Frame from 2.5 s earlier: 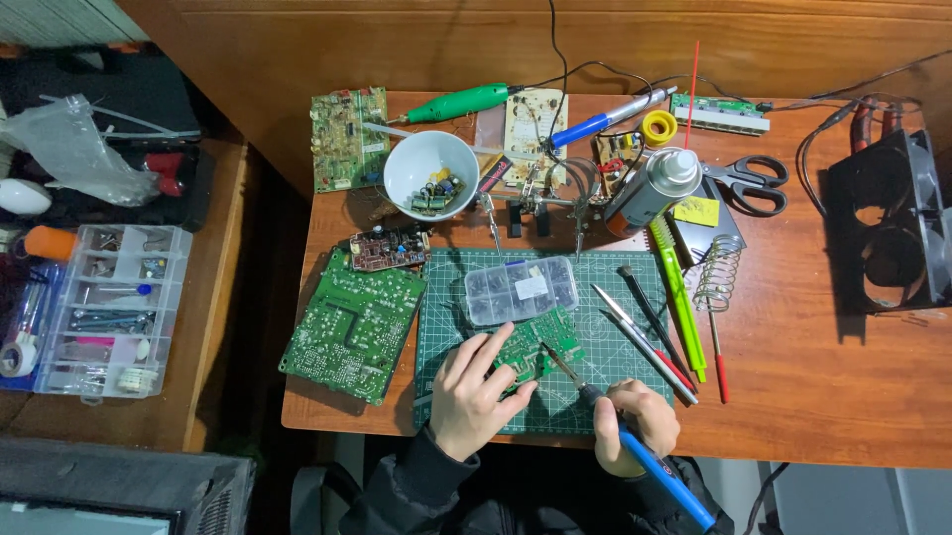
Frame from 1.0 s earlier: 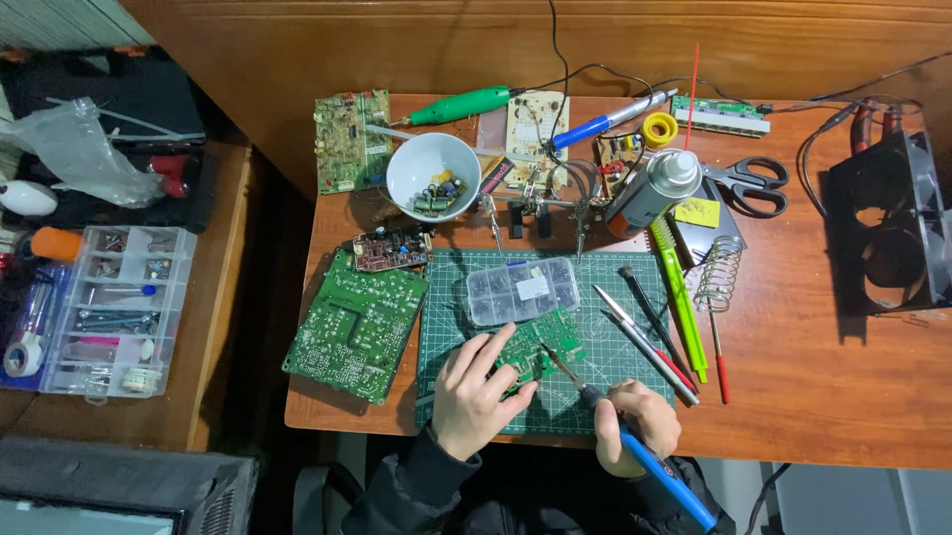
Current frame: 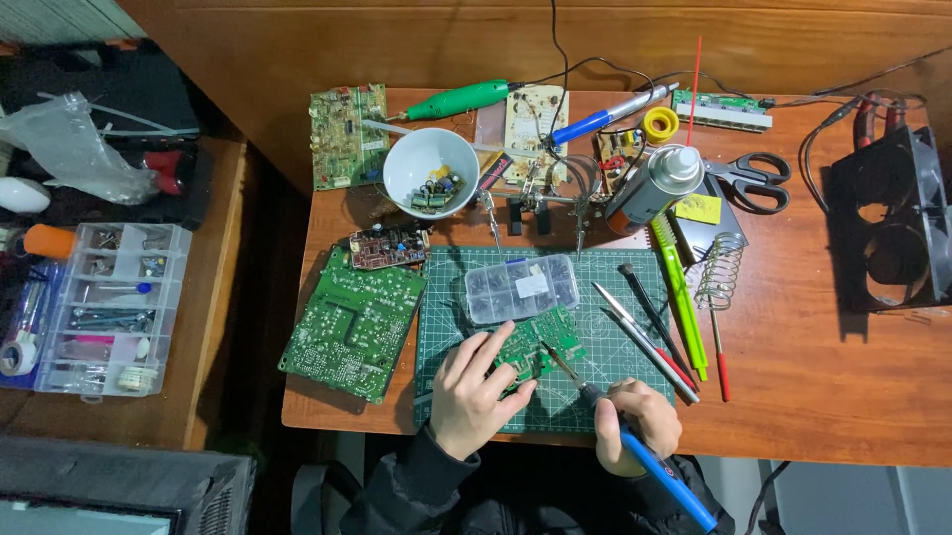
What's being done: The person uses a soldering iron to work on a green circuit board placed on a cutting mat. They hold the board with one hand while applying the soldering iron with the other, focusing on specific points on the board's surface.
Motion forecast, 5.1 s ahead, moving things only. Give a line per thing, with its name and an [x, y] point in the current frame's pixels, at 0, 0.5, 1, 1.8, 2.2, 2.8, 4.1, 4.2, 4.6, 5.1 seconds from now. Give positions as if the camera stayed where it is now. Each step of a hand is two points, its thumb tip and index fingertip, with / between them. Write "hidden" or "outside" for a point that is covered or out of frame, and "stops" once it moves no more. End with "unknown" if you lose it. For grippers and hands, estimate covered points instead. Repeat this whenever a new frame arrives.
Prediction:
right hand: [602, 398]/[606, 410] [601, 401]/[605, 411] [601, 397]/[604, 412] [602, 397]/[607, 412] [603, 399]/[607, 413] [601, 397]/[606, 410] [616, 408]/[621, 411] [620, 410]/[624, 408] [612, 400]/[616, 409] [612, 405]/[615, 398]

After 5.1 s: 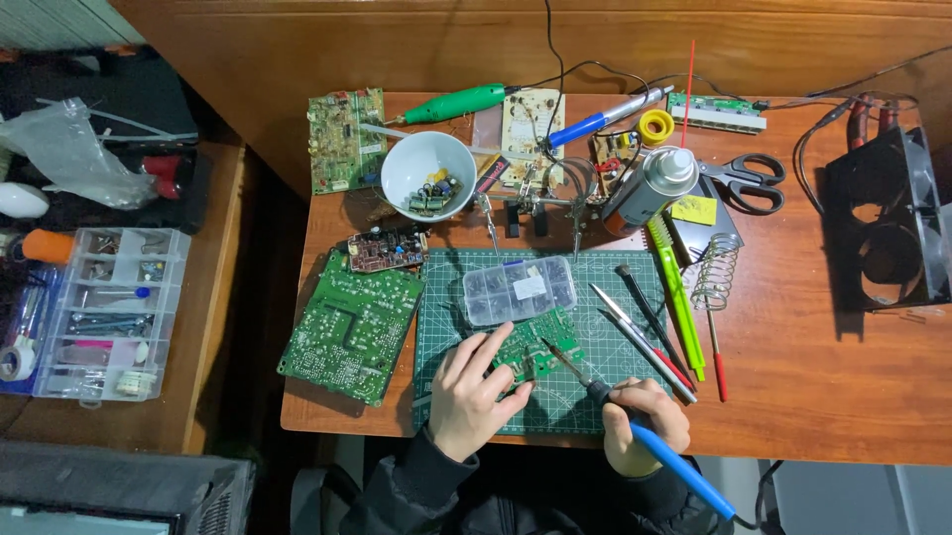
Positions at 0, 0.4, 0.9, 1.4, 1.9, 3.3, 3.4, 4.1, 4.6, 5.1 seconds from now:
right hand: [610, 406]/[613, 398] [622, 409]/[623, 396] [601, 398]/[606, 382] [606, 387]/[620, 379] [615, 395]/[622, 395] [608, 392]/[612, 402] stops

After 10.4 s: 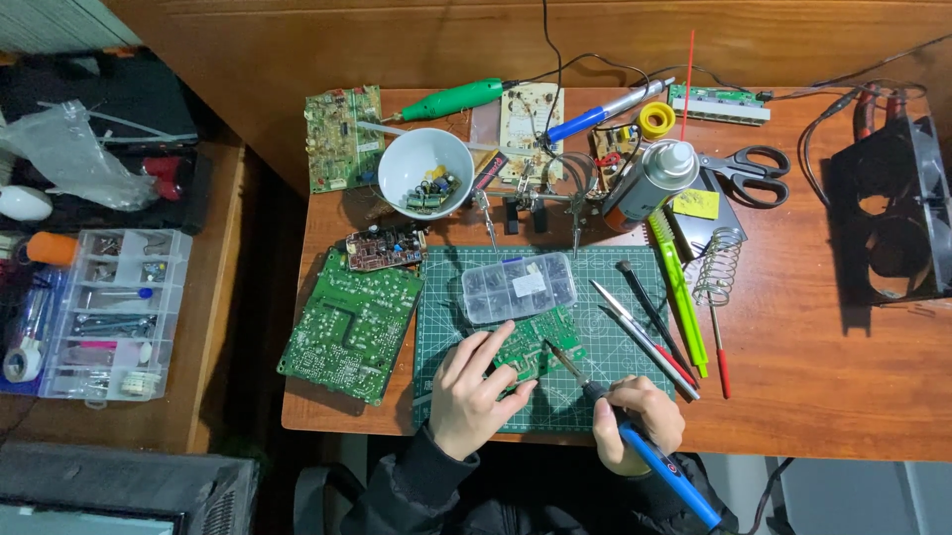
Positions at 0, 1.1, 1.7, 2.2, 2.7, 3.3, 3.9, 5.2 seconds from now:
left hand: [528, 374]/[505, 387] [528, 375]/[500, 392] [527, 374]/[501, 393] [530, 374]/[502, 392] [530, 376]/[502, 392] [530, 376]/[502, 391] [528, 376]/[502, 388] [527, 370]/[520, 358]
right hand: [600, 399]/[605, 405] [608, 404]/[611, 410] [604, 397]/[607, 409] [611, 396]/[615, 412] [608, 396]/[611, 409] [612, 398]/[613, 409] [619, 401]/[619, 409] [591, 403]/[595, 412]

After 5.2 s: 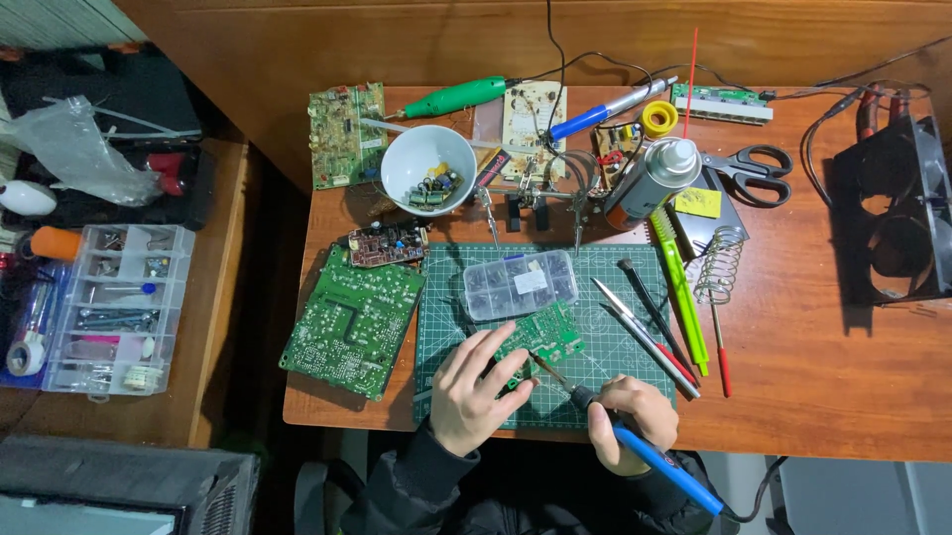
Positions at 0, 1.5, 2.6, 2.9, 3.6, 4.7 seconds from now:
left hand: [528, 367]/[522, 354] [524, 368]/[526, 353] [531, 368]/[525, 365] [533, 369]/[522, 374] [523, 370]/[522, 352] [525, 370]/[526, 350]

